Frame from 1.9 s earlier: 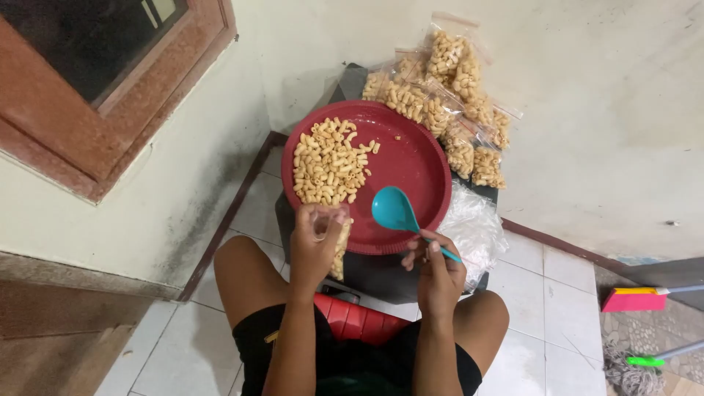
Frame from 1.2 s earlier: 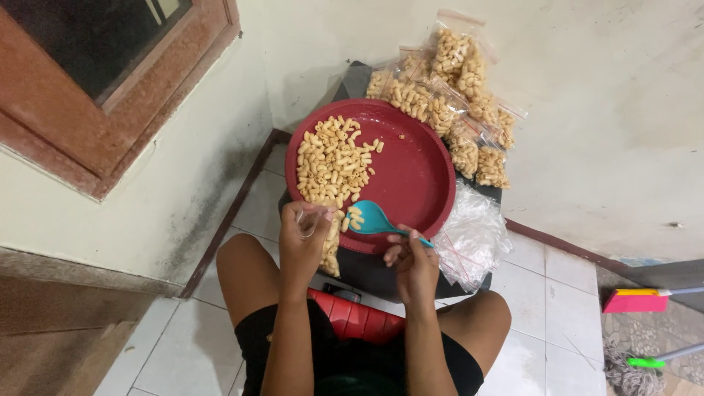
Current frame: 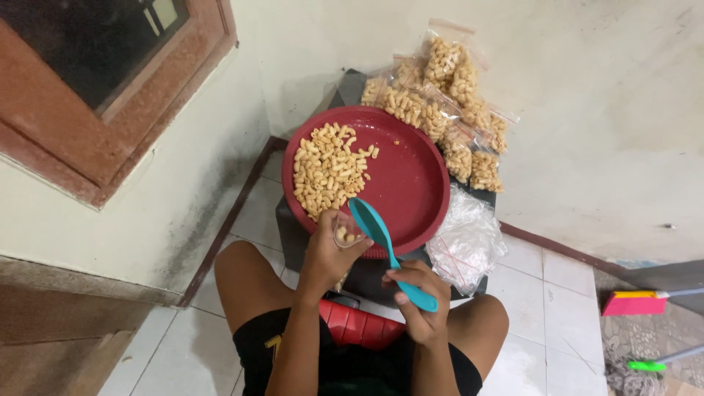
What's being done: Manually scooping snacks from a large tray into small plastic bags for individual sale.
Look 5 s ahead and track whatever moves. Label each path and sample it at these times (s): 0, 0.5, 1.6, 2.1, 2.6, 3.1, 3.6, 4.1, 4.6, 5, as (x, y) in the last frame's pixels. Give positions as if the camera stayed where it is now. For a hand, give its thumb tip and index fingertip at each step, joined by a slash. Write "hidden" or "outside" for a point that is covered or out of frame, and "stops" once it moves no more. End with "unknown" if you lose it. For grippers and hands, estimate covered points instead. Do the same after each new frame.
teal plastic ladle: (386, 244) (418, 189) (406, 207) (381, 213) (401, 214) (408, 213) (417, 228) (430, 222) (405, 228) (380, 224)
small clear zip bag of snacks: (347, 244) (331, 250) (344, 248) (344, 248) (344, 250) (348, 250) (365, 259) (365, 258) (335, 248) (340, 255)
left hand: (371, 242)/(347, 224) (335, 222)/(334, 217) (360, 229)/(347, 211) (354, 225)/(343, 208) (355, 227)/(342, 209) (364, 230)/(348, 208) (394, 249)/(366, 216) (376, 233)/(370, 218) (314, 217)/(315, 211) (323, 219)/(318, 210)
right hand: (397, 291)/(388, 275) (427, 196)/(422, 190) (430, 214)/(419, 209) (396, 219)/(387, 213) (431, 219)/(417, 213) (443, 221)/(426, 213) (461, 250)/(438, 243) (468, 255)/(449, 242) (417, 224)/(408, 226) (389, 225)/(381, 222)

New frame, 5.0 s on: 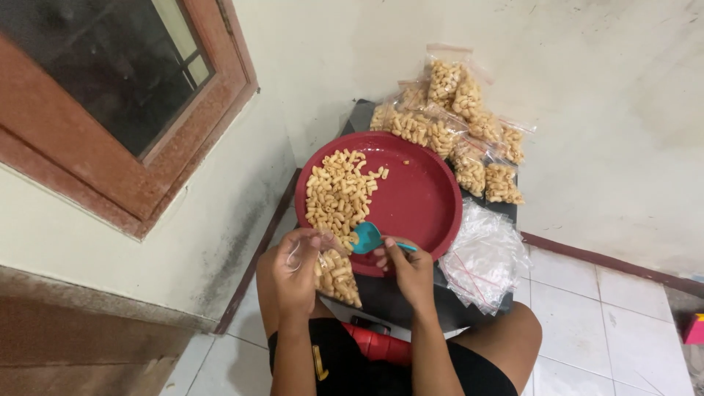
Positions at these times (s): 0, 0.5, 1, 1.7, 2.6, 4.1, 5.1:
teal plastic ladle: (378, 241) (418, 223) (382, 239) (404, 247) (429, 236) (415, 241) (441, 223)
small clear zip bag of snacks: (333, 272) (340, 274) (337, 269) (364, 277) (316, 275) (369, 282) (340, 260)
left hand: (315, 237)/(311, 229) (325, 240)/(312, 240) (349, 251)/(314, 237) (385, 267)/(365, 236) (307, 247)/(312, 246) (384, 259)/(371, 245) (316, 232)/(327, 224)
right hand: (387, 241)/(380, 239) (423, 235)/(419, 228) (398, 240)/(390, 235) (434, 273)/(422, 265) (436, 243)/(432, 239) (459, 259)/(438, 250) (448, 238)/(446, 229)

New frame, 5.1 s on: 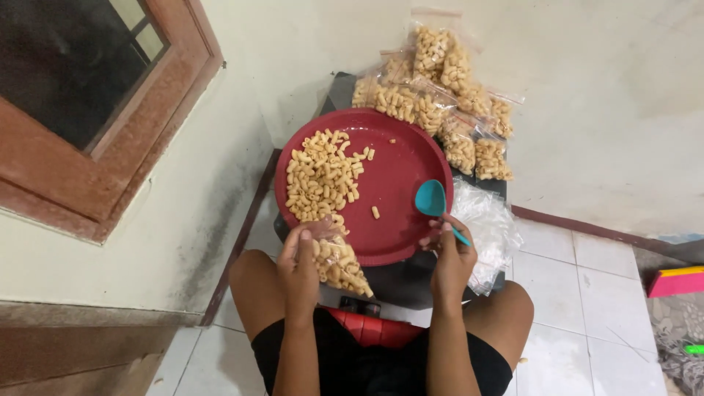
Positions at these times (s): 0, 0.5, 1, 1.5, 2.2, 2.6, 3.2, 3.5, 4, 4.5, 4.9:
teal plastic ladle: (439, 210) (368, 212) (414, 209) (405, 236) (402, 216) (374, 236) (404, 218) (393, 236) (428, 219) (438, 216) (453, 221)
small clear zip bag of snacks: (336, 260) (339, 266) (345, 269) (356, 274) (326, 261) (314, 264) (333, 272) (345, 271) (354, 275) (377, 277) (384, 278)
left hand: (307, 231)/(319, 221) (324, 234)/(316, 232) (363, 250)/(335, 237) (382, 259)/(350, 239) (310, 236)/(307, 230) (301, 239)/(285, 230) (344, 251)/(315, 228) (372, 260)/(337, 230) (371, 259)/(352, 234) (396, 298)/(365, 234) (411, 307)/(379, 263)
right hand: (447, 226)/(444, 216) (375, 224)/(371, 215) (448, 232)/(433, 219) (442, 270)/(426, 260) (406, 233)/(404, 222) (396, 237)/(384, 233) (438, 234)/(422, 222) (431, 262)/(415, 249) (407, 258)/(405, 258) (398, 264)/(410, 276) (407, 274)/(420, 287)

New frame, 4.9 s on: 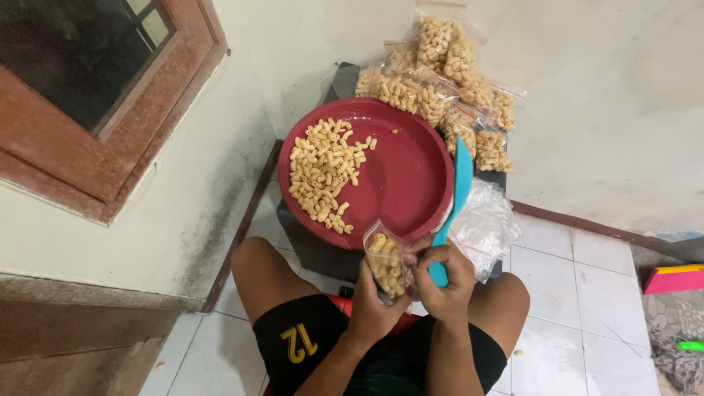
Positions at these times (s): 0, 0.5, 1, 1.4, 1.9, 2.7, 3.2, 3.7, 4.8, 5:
teal plastic ladle: (456, 206) (446, 222) (404, 215) (433, 193) (379, 194) (397, 184) (356, 191) (404, 198) (429, 208) (420, 203)
small clear zip bag of snacks: (387, 262) (387, 276) (374, 265) (328, 243) (323, 243) (334, 248) (334, 250) (336, 248) (353, 261) (332, 249)
left hand: (412, 292)/(382, 248) (382, 304)/(381, 266) (385, 293)/(375, 257) (338, 265)/(326, 239) (332, 263)/(323, 239) (342, 264)/(331, 239) (343, 264)/(332, 241) (345, 265)/(333, 240) (362, 279)/(350, 249) (342, 265)/(329, 239)
right hand: (410, 257)/(422, 270) (433, 279)/(434, 292) (400, 265)/(397, 271) (404, 230)/(409, 217) (401, 188)/(386, 188) (411, 198)/(402, 192) (360, 210)/(353, 199) (429, 214)/(416, 208) (444, 242)/(440, 234) (425, 224)/(420, 220)

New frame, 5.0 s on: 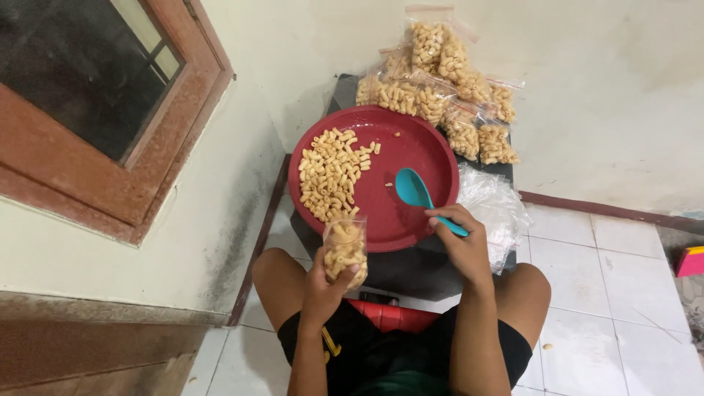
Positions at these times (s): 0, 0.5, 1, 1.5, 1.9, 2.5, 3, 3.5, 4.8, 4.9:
teal plastic ladle: (425, 199) (391, 229) (373, 219) (395, 212) (405, 209) (380, 206) (375, 212) (388, 203) (380, 218) (388, 212)
small clear zip bag of snacks: (345, 251) (316, 250) (315, 251) (354, 258) (357, 260) (322, 260) (334, 260) (335, 257) (315, 252) (317, 252)
left hand: (356, 266)/(341, 242) (325, 256)/(306, 239) (321, 256)/(314, 242) (360, 271)/(351, 252) (363, 278)/(353, 253) (332, 271)/(326, 251) (338, 267)/(325, 241) (336, 262)/(328, 241) (317, 259)/(302, 236) (318, 259)/(305, 237)
right hand: (431, 219)/(426, 215) (391, 237)/(390, 235) (386, 223)/(380, 222) (421, 234)/(414, 232) (433, 235)/(423, 232) (385, 218)/(380, 214) (386, 220)/(380, 213) (409, 213)/(400, 208) (397, 217)/(388, 218) (410, 211)/(398, 212)

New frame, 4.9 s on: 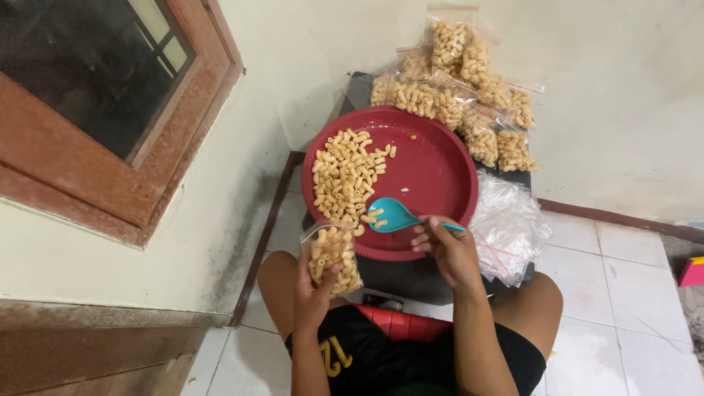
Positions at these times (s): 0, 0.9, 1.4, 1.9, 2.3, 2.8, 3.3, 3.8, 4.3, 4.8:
teal plastic ladle: (408, 219) (423, 226) (488, 202) (558, 196) (572, 193) (531, 195) (470, 196) (423, 213) (400, 228) (409, 213)
small clear zip bag of snacks: (333, 259) (359, 265) (336, 261) (342, 261) (344, 262) (338, 255) (336, 263) (344, 264) stops
left hand: (335, 266)/(320, 242) (361, 277)/(350, 245) (338, 273)/(326, 244) (342, 271)/(329, 242) (346, 272)/(329, 242) (337, 254)/(309, 218) (328, 264)/(320, 245) (347, 270)/(330, 246) stops
right hand: (431, 219)/(418, 219) (452, 259)/(440, 253) (529, 247)/(520, 235) (599, 247)/(598, 239) (610, 242)/(607, 234) (564, 236)/(558, 225) (486, 220)/(478, 213) (424, 226)/(419, 222) (412, 234)/(404, 229) (418, 225)/(411, 218)

